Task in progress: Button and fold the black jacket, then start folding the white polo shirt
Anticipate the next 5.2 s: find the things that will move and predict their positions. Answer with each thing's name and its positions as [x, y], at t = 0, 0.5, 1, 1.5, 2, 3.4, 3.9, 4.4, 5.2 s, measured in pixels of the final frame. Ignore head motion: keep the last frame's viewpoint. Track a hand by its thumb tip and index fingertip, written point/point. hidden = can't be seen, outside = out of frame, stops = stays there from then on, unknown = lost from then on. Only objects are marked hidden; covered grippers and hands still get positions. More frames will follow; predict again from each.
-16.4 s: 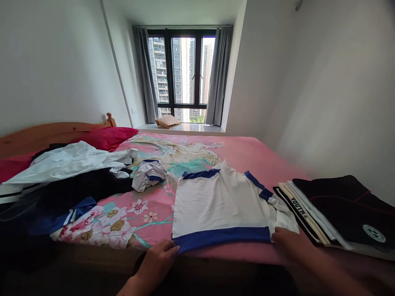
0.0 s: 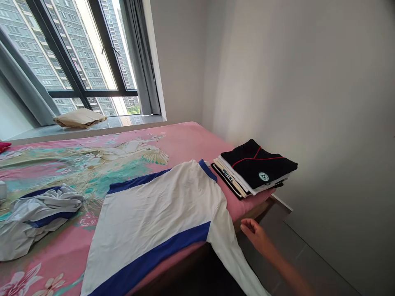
white polo shirt with blue trim: [160, 215] [171, 210] [168, 212] [166, 213] [168, 214] [158, 212] [160, 217] [144, 214] [155, 215]
right hand: [243, 226]/[242, 225] [228, 198]/[229, 203] [174, 217]/[170, 206] [201, 203]/[202, 191] [200, 195]/[204, 185] [118, 188]/[119, 189] [113, 187]/[113, 188] [88, 221]/[89, 213] [167, 210]/[166, 196]

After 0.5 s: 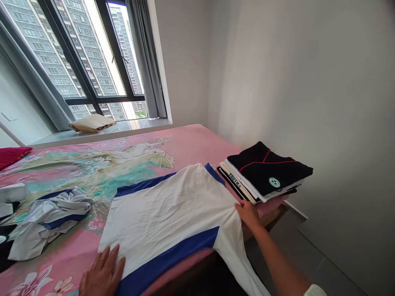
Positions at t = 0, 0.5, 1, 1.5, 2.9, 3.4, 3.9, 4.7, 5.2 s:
white polo shirt with blue trim: [176, 215] [172, 217] [171, 219] [173, 219] [162, 217] [165, 222] [149, 219] [159, 220] [164, 213]
right hand: [235, 203]/[236, 208] [178, 223]/[174, 211] [206, 208]/[208, 196] [205, 200]/[209, 189] [124, 192]/[125, 193] [119, 191]/[119, 191] [95, 225]/[96, 217] [172, 216]/[170, 200] [217, 190]/[221, 185]

